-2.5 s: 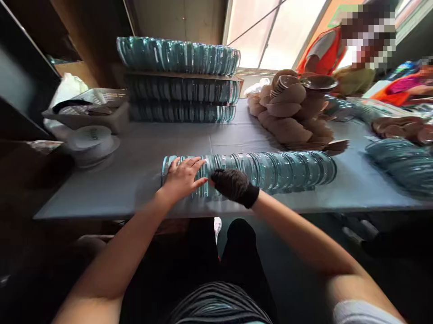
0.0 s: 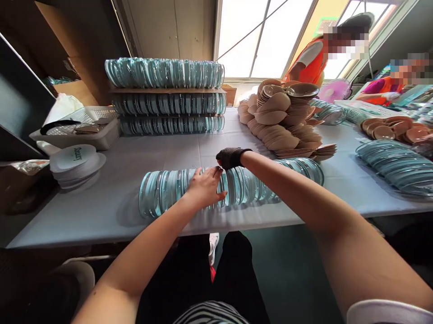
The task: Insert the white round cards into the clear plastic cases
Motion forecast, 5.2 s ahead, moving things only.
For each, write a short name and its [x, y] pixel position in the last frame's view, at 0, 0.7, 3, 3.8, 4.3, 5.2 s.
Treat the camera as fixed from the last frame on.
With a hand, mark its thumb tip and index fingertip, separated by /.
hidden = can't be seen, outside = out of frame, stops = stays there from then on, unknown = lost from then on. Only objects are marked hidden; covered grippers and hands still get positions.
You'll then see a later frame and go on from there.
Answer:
left hand: [225, 191]/[223, 171] [225, 192]/[223, 170] [220, 181]/[216, 167] [219, 181]/[217, 168] [220, 182]/[217, 168] [242, 187]/[238, 168]
right hand: [224, 169]/[221, 167] [233, 219]/[228, 216] [218, 165]/[211, 161] [222, 169]/[214, 167] [225, 169]/[220, 169] [238, 167]/[231, 161]

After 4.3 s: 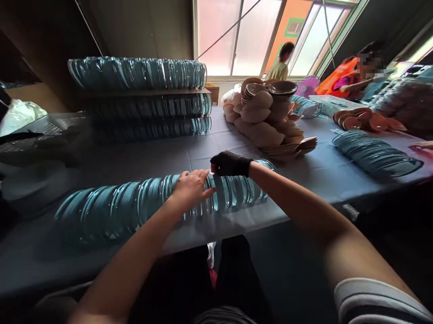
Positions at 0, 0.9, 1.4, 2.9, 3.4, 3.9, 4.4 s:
left hand: [214, 187]/[209, 171] [237, 189]/[231, 170] [231, 182]/[230, 172] [250, 183]/[243, 169] [267, 183]/[257, 163] [267, 186]/[258, 166] [266, 186]/[259, 168]
right hand: [218, 172]/[212, 173] [230, 168]/[222, 163] [240, 182]/[234, 182] [256, 212]/[252, 212] [265, 163]/[260, 159] [251, 158]/[257, 160] [274, 180]/[270, 180]

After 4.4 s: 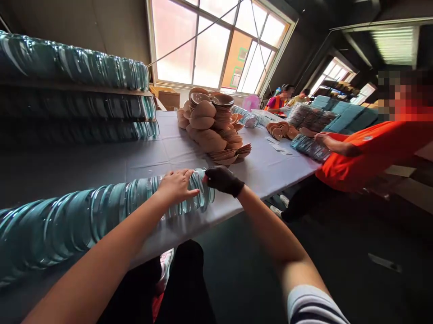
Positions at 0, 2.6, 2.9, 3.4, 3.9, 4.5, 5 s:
stack of white round cards: hidden [120, 284] [152, 231] [145, 222] [204, 149] [198, 153] [200, 153]
white round card: hidden hidden hidden hidden [232, 200] [208, 184] [208, 188]
right hand: [206, 183]/[204, 183] [150, 260]/[138, 248] [171, 219]/[174, 201] [161, 235]/[164, 217] [238, 207]/[239, 210] [213, 191]/[217, 190] [207, 192]/[207, 195]

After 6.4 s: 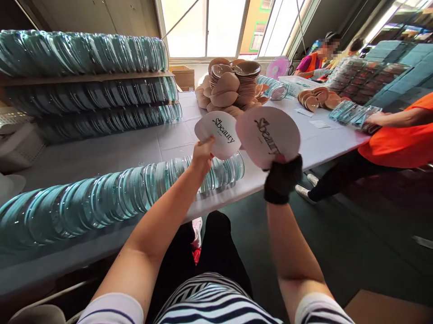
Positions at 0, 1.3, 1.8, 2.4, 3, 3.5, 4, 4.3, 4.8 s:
stack of white round cards: [219, 134] [205, 136] [205, 136] [190, 135] [186, 137] [187, 137] [185, 135] [191, 134] [173, 136]
white round card: hidden hidden hidden [219, 187] [206, 172] hidden hidden hidden hidden
left hand: [215, 136]/[212, 134] [200, 137]/[198, 133] [202, 138]/[200, 134] [185, 136]/[182, 133] [181, 138]/[181, 135] [181, 139]/[179, 136] [181, 139]/[177, 133] [187, 139]/[186, 135] [171, 141]/[168, 136]

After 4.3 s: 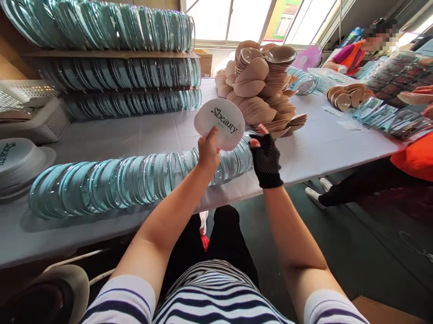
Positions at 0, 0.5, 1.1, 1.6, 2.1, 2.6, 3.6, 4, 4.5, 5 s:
stack of white round cards: [220, 123] [202, 124] [195, 127] [194, 128] [194, 129] [196, 130] [184, 129] [180, 129] [177, 130] [176, 131]
white round card: hidden [254, 139] [221, 167] [217, 170] hidden hidden hidden hidden hidden hidden
white round card: hidden hidden hidden hidden hidden [203, 131] [211, 184] [198, 173] [194, 173] hidden
left hand: [216, 128]/[213, 124] [199, 128]/[196, 123] [188, 129]/[184, 124] [188, 130]/[183, 126] [188, 130]/[182, 126] [194, 133]/[194, 131] [173, 130]/[172, 125] [170, 131]/[168, 126] stops
right hand: [248, 142]/[249, 135] [258, 156]/[259, 149] [226, 173]/[231, 168] [222, 168]/[222, 169] [216, 180]/[212, 178] [218, 143]/[224, 123] [216, 192]/[218, 181] [205, 175]/[208, 176] [195, 180]/[195, 179] [195, 180]/[203, 185]

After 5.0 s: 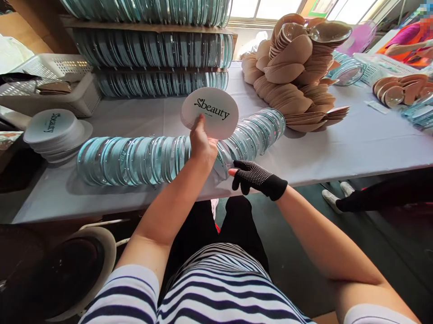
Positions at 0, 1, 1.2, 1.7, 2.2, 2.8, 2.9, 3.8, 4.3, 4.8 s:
row of clear teal plastic cases: [186, 157] [200, 150] [213, 138] [233, 129] [242, 144] [242, 147] stops
stack of white round cards: [210, 112] [68, 143] [99, 144] [150, 117] [173, 130] [207, 136] [210, 136] [228, 107] [228, 114] [228, 114]
white round card: hidden hidden hidden hidden hidden [215, 137] [217, 137] [260, 170] [242, 156] hidden
left hand: [202, 114]/[197, 109] [76, 140]/[73, 133] [91, 144]/[91, 137] [145, 112]/[143, 111] [169, 127]/[169, 125] [204, 136]/[202, 134] [206, 135]/[203, 134] [222, 103]/[218, 98] [225, 109]/[218, 103] [224, 110]/[218, 104]
right hand: [228, 165]/[233, 170] [219, 159]/[225, 163] [229, 145]/[231, 148] [246, 133]/[245, 134] [254, 151]/[258, 158] [223, 159]/[253, 135] [223, 158]/[256, 135] [273, 173]/[271, 175] [254, 156]/[253, 157] [238, 159]/[237, 160]

